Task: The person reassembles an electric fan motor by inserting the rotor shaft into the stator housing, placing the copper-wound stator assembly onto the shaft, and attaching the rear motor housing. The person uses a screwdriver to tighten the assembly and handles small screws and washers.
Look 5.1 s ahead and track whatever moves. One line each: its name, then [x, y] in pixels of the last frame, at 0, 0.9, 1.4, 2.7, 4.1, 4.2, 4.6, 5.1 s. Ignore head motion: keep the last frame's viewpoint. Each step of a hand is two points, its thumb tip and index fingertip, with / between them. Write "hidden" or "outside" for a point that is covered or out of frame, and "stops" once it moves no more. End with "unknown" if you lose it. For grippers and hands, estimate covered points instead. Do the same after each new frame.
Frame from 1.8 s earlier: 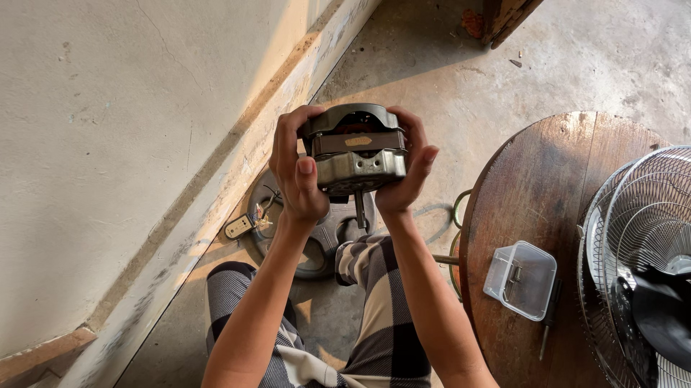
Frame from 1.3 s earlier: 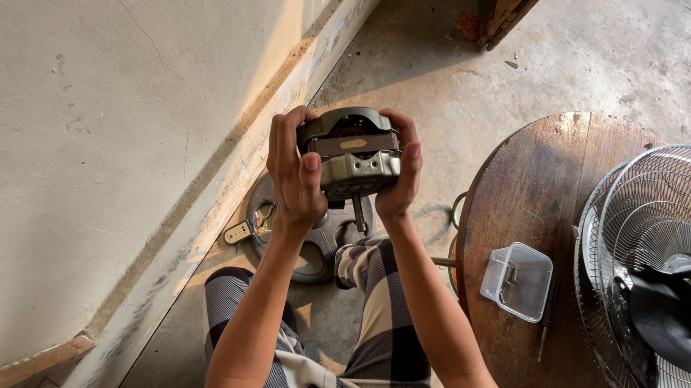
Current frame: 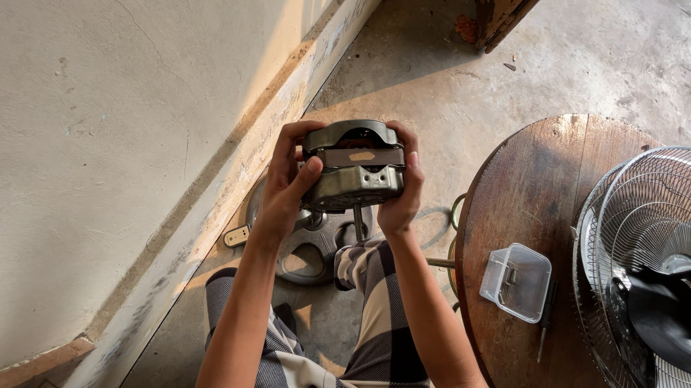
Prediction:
left hand: [320, 161]/[321, 129] [291, 166]/[314, 129] [291, 157]/[313, 123] [303, 146]/[317, 127] [316, 146]/[324, 130] [317, 143]/[325, 126] [295, 157]/[327, 123] [303, 194]/[309, 122]
right hand: [415, 159]/[387, 126] [423, 149]/[383, 124] [431, 151]/[382, 118] [440, 145]/[386, 121] [421, 138]/[385, 128] [418, 138]/[385, 127] [435, 149]/[385, 120] [438, 162]/[393, 120]

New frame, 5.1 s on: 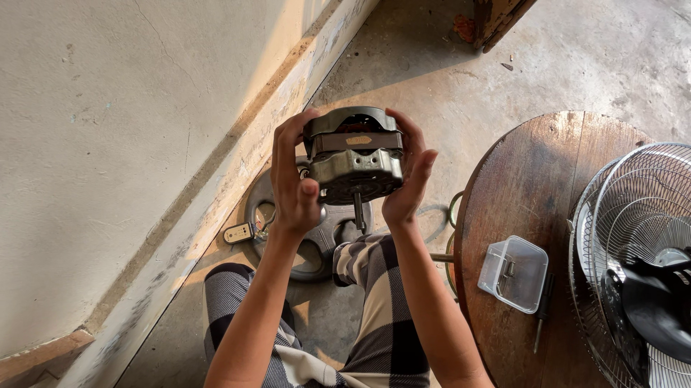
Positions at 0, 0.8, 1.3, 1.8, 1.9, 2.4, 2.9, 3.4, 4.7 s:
left hand: [302, 182]/[308, 114] [333, 197]/[310, 169] [337, 198]/[294, 131] [344, 196]/[303, 116] [341, 197]/[301, 118] [344, 196]/[301, 119] [341, 191]/[299, 119] [343, 192]/[300, 114] [344, 194]/[302, 121]
right hand: [435, 153]/[391, 113] [385, 193]/[400, 167] [367, 190]/[402, 149] [360, 187]/[398, 121] [360, 189]/[398, 122] [364, 184]/[397, 126] [361, 186]/[396, 125] [364, 185]/[398, 125] [366, 187]/[396, 124]

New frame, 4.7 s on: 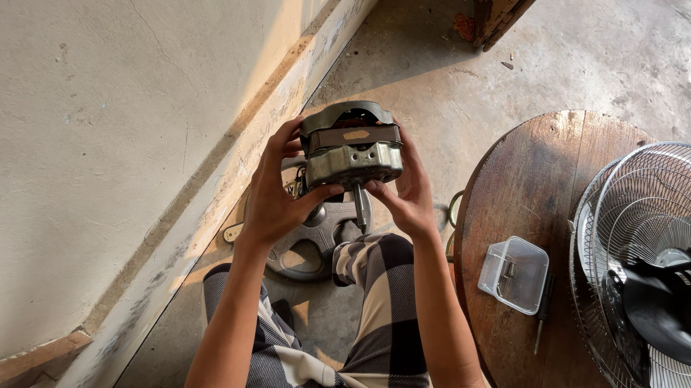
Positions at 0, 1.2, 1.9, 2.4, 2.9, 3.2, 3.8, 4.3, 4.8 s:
metal fan motor assembly: [352, 144] [351, 145] [351, 146] [349, 142] [348, 148] [347, 147] [349, 166] stops
left hand: [342, 194]/[300, 120] [342, 202]/[295, 119] [329, 193]/[302, 171] [325, 186]/[299, 163] [327, 194]/[297, 166] [325, 197]/[294, 170] [330, 220]/[305, 198] [376, 266]/[363, 251] [469, 322]/[462, 308]
right hand: [365, 187]/[394, 123] [363, 194]/[394, 122] [377, 189]/[388, 169] [376, 186]/[388, 168] [371, 195]/[382, 171] [371, 196]/[384, 171] [376, 209]/[393, 182] [407, 247]/[419, 222] [488, 323]/[498, 303]

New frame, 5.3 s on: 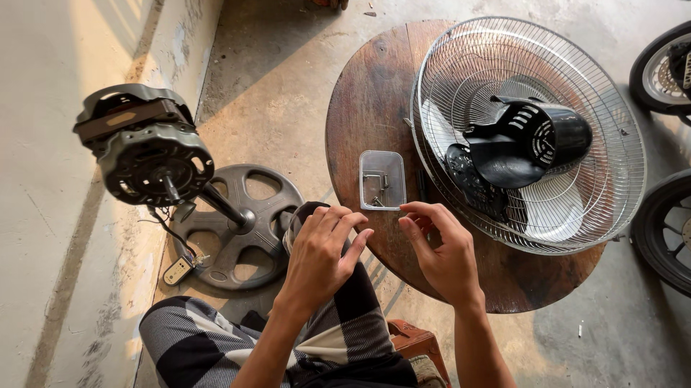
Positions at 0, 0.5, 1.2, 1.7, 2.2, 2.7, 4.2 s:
long metal screw: hidden hidden hidden hidden hidden [369, 213] [253, 299]
left hand: [368, 236]/[361, 220] [382, 221]/[374, 197] [369, 205]/[364, 188] [362, 198]/[366, 179] [361, 198]/[365, 181] [368, 226]/[360, 207] [250, 308]/[231, 300]
right hand: [403, 221]/[404, 206] [401, 198]/[402, 180] [393, 188]/[397, 184] [384, 211]/[377, 203] [375, 202]/[376, 196] [379, 212]/[380, 198] [276, 298]/[263, 280]

